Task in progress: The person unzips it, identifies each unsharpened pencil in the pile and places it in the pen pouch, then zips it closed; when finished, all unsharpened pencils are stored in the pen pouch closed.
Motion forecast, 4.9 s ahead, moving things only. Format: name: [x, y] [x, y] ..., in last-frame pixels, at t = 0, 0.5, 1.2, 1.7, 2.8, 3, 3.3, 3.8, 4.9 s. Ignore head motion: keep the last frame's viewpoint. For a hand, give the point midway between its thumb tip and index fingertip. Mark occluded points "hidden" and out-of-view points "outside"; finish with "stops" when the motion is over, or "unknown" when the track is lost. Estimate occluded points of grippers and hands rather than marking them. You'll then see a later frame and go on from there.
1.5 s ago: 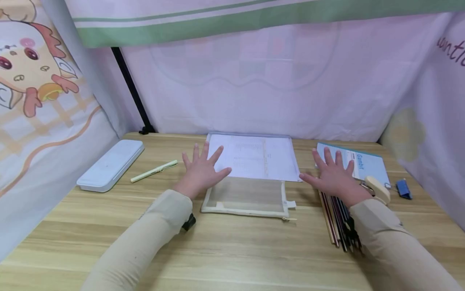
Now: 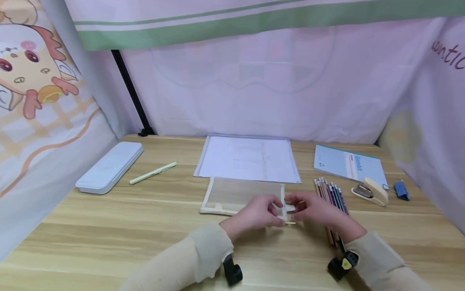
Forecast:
translucent mesh zipper pen pouch: [244, 198] [246, 197] [246, 196] [246, 196] [247, 195] [247, 195] [247, 195] [247, 193] [253, 183]
left hand: [279, 215] [282, 223] [287, 222] [287, 221] [278, 222] [279, 220] [279, 222] [277, 221] [268, 217]

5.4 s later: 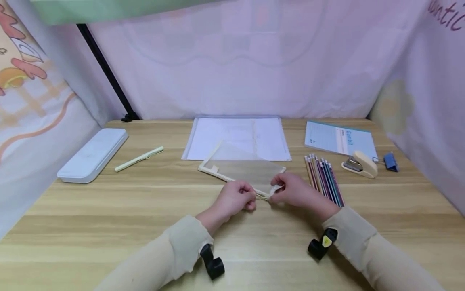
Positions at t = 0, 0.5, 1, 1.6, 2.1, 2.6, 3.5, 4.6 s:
translucent mesh zipper pen pouch: [242, 169] [242, 169] [237, 176] [234, 182] [237, 186] stops
left hand: [251, 196] [242, 194] [193, 186] [176, 189] [229, 188] [229, 194] [227, 190] [226, 187]
right hand: [267, 193] [267, 193] [268, 193] [270, 192] [272, 192] [274, 189] [328, 181] [318, 182]

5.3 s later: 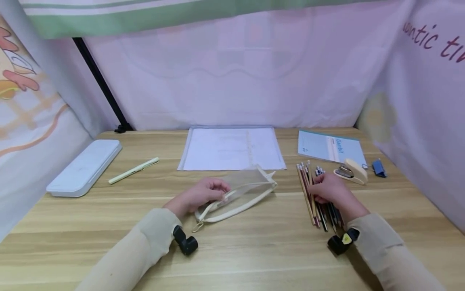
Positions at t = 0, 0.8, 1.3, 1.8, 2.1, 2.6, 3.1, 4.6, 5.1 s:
gold unsharpened pencil: [315, 193] [315, 193] [290, 190] [255, 193] [246, 194] stops
black unsharpened pencil: hidden hidden hidden [319, 199] [319, 199] [319, 199] [317, 199] [305, 192] [261, 190]
right hand: [306, 190] [308, 190] [284, 188] [244, 196] [235, 201] [294, 186] [308, 190] [300, 183] [260, 187]

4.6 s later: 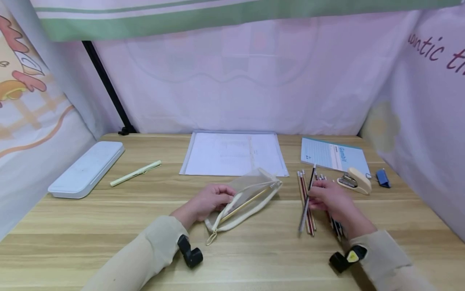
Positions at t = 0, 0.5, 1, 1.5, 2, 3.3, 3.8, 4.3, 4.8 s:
black unsharpened pencil: [307, 200] [263, 196] [249, 199] [247, 198] stops
gold unsharpened pencil: hidden [309, 201] [309, 201] [309, 201] [309, 201] [310, 200] [310, 201] [290, 198] [261, 194]
right hand: [303, 191] [262, 193] [241, 205] [240, 203] [239, 203] [303, 198] [304, 195] [285, 195] [253, 197]

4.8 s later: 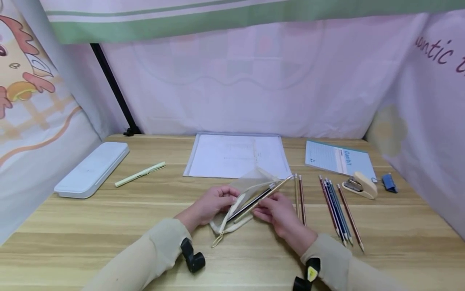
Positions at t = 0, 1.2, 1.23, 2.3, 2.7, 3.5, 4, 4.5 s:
gold unsharpened pencil: [264, 197] [252, 205] [252, 205] [252, 205] hidden hidden hidden hidden
dark red unsharpened pencil: [302, 206] [302, 206] [302, 206] [310, 211] [310, 204] [261, 206] [257, 209] [256, 207]
left hand: [236, 199] [235, 199] [235, 199] [235, 199] [240, 203] [244, 201] stops
right hand: [257, 200] [254, 207] [257, 206] [302, 201] [303, 198] [252, 203] [259, 204] [296, 188]

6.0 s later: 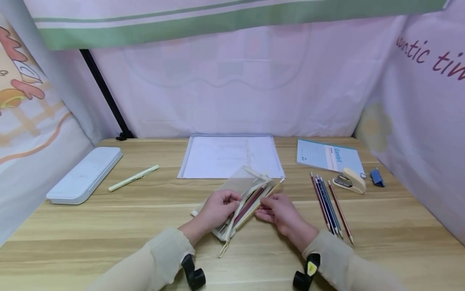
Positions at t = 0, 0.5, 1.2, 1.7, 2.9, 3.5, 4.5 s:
translucent mesh zipper pen pouch: [240, 201] [240, 201] [240, 198] [240, 197] [240, 193] [245, 191] [244, 200]
left hand: [237, 202] [238, 199] [237, 196] [239, 194] [232, 227] [230, 225] [203, 225]
right hand: [258, 199] [245, 205] [237, 228] [233, 232] [233, 223] [234, 216] [289, 196]

